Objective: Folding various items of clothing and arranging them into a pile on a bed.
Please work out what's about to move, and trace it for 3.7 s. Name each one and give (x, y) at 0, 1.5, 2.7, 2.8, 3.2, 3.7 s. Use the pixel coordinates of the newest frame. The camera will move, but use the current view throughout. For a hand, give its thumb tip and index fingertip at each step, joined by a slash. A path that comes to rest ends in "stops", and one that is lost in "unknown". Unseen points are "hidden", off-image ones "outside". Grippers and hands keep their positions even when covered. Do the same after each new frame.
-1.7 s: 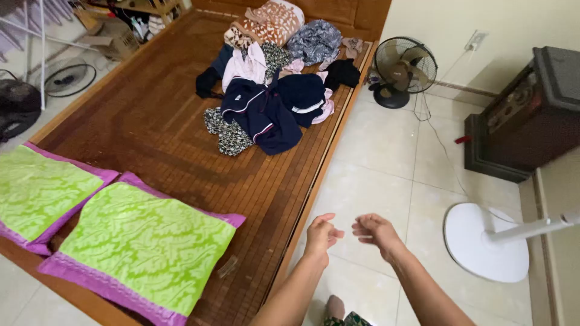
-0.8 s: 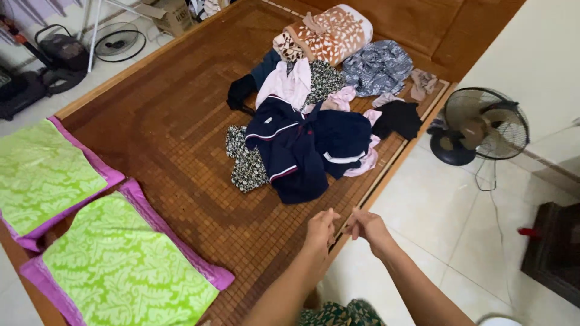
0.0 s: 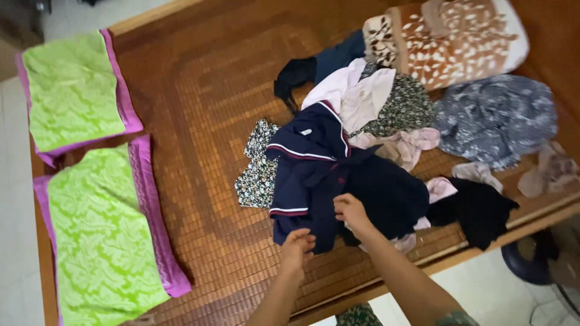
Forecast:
navy top with red and white trim: (308, 177) (343, 195) (219, 216) (205, 217) (200, 190) (208, 182)
left hand: (307, 240)/(308, 231) (252, 211)/(251, 190) (189, 139)/(193, 159) (178, 138)/(176, 162) outside/(14, 169) outside
right hand: (335, 203)/(333, 200) (387, 163)/(351, 155) (312, 208)/(310, 193) (307, 220)/(302, 205) (290, 200)/(298, 166) (326, 193)/(334, 179)

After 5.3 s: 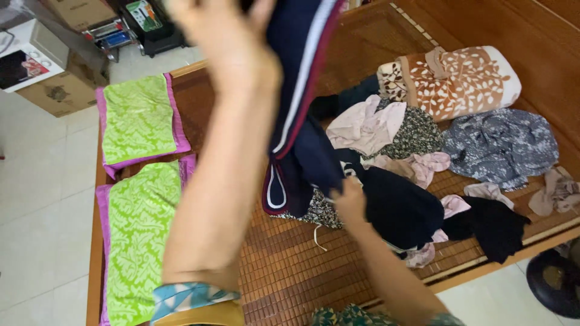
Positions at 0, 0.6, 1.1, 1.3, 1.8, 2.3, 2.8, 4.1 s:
navy top with red and white trim: (299, 127) (273, 171) (311, 165) (309, 152) (316, 175) (295, 168) (221, 188) (246, 218)
right hand: (330, 192)/(341, 183) (343, 136)/(345, 124) (315, 127)/(311, 123) (324, 101)/(321, 95) (337, 110)/(329, 98) (335, 98)/(332, 88) (310, 143)/(304, 142) (274, 234)/(267, 214)

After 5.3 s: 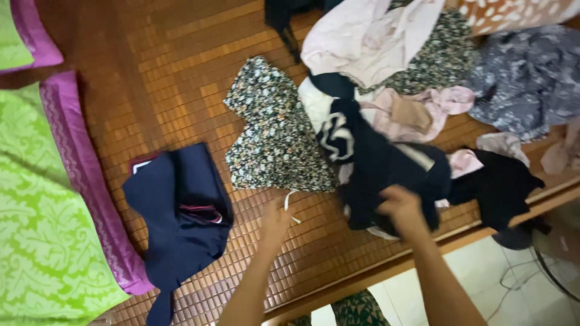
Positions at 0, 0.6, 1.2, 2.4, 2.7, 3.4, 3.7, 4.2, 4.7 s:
navy pants with white waistband: (385, 172) (389, 198) (416, 190) hidden hidden hidden hidden hidden hidden
left hand: (287, 210)/(278, 197) (309, 235)/(310, 227) (329, 185)/(338, 165) unknown
right hand: (381, 210)/(379, 199) (396, 194)/(399, 181) (358, 253)/(355, 240) unknown

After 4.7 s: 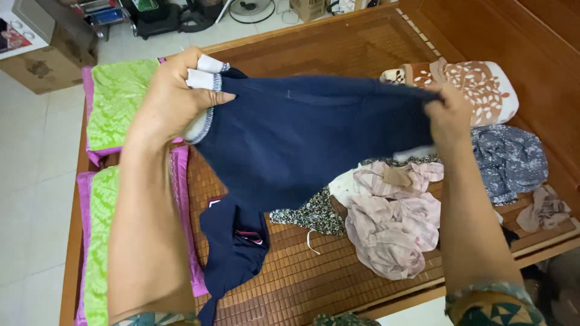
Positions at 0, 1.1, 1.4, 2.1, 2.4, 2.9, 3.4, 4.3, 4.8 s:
navy pants with white waistband: (295, 131) (297, 183) (279, 224) (255, 190) (264, 166) (255, 158) (246, 143) (226, 162) (224, 171)
left hand: (231, 99)/(224, 77) (207, 149)/(224, 131) (220, 164)/(224, 167) (221, 155)/(225, 165) (189, 138)/(199, 133) (203, 83)/(201, 72) (199, 68)/(201, 59) (159, 101)/(160, 79) (158, 95)/(155, 91)
right hand: (418, 110)/(415, 98) (424, 229)/(410, 216) (368, 270)/(347, 252) (289, 199)/(291, 179) (350, 145)/(353, 139) (319, 220)/(306, 213) (303, 201)/(314, 175) (306, 197)/(302, 174) (282, 188)/(279, 170)

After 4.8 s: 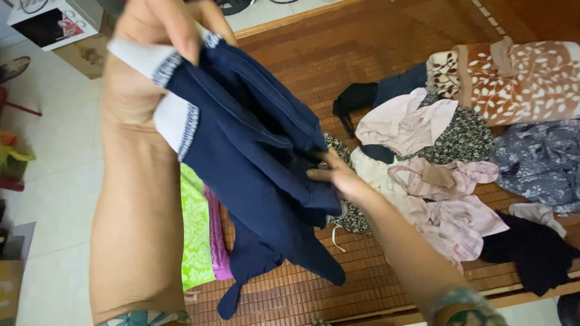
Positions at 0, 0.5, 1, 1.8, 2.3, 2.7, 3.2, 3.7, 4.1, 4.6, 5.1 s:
navy pants with white waistband: (254, 154) (269, 147) (328, 125) (314, 176) (320, 192) (322, 198) (327, 185) (328, 186) (333, 193) (332, 177) (333, 180)
black floral garment with drawstring: (353, 216) (353, 216) (353, 216) (353, 216) (353, 216) (353, 216) (353, 216) (353, 216) (353, 216) (353, 216) (339, 224)
left hand: (186, 67)/(184, 62) (173, 98)/(165, 78) (160, 83)/(152, 68) (269, 236)/(273, 232) (337, 299)/(342, 294) (335, 294)/(338, 282) (321, 207)/(323, 186) (337, 197)/(332, 186) (295, 183)/(306, 188) (327, 209)/(327, 183) (312, 197)/(315, 180)
right hand: (311, 175)/(310, 156) (374, 166)/(380, 152) (433, 126)/(449, 121) (418, 162)/(423, 147) (336, 172)/(332, 165) (366, 260)/(333, 236) (341, 223)/(349, 208) (355, 231)/(343, 219) (347, 168)/(344, 158) (343, 195)/(345, 175) (358, 273)/(351, 259)

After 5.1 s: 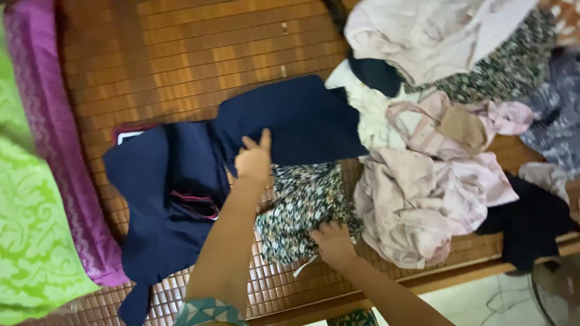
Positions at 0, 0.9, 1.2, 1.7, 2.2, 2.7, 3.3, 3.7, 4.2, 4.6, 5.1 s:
navy pants with white waistband: (288, 122) (286, 171) (254, 159) stops
black floral garment with drawstring: (304, 210) (317, 207) stops
pale pink dotted garment: (426, 32) (426, 32) (426, 32) (426, 32) (431, 8) (396, 73) stops
dark slate-blue shorts: (374, 75) (374, 75) (374, 75) (374, 75) (374, 75) (374, 75) outside outside outside (527, 270) (453, 325)
left hand: (261, 154)/(264, 130) (339, 196)/(337, 173) (311, 162)/(302, 136) (311, 169)/(303, 130) (313, 161)/(304, 123) (313, 157)/(303, 122) (314, 151)/(306, 114) (420, 89)/(404, 35) (428, 141)/(438, 131) (426, 155)/(415, 156) (275, 104)/(251, 84)
right hand: (320, 250)/(311, 232) (376, 217)/(380, 185) (379, 213)/(376, 185) (452, 89)/(454, 80) (399, 52)/(398, 32) (364, 10)/outside outside outside outside outside outside

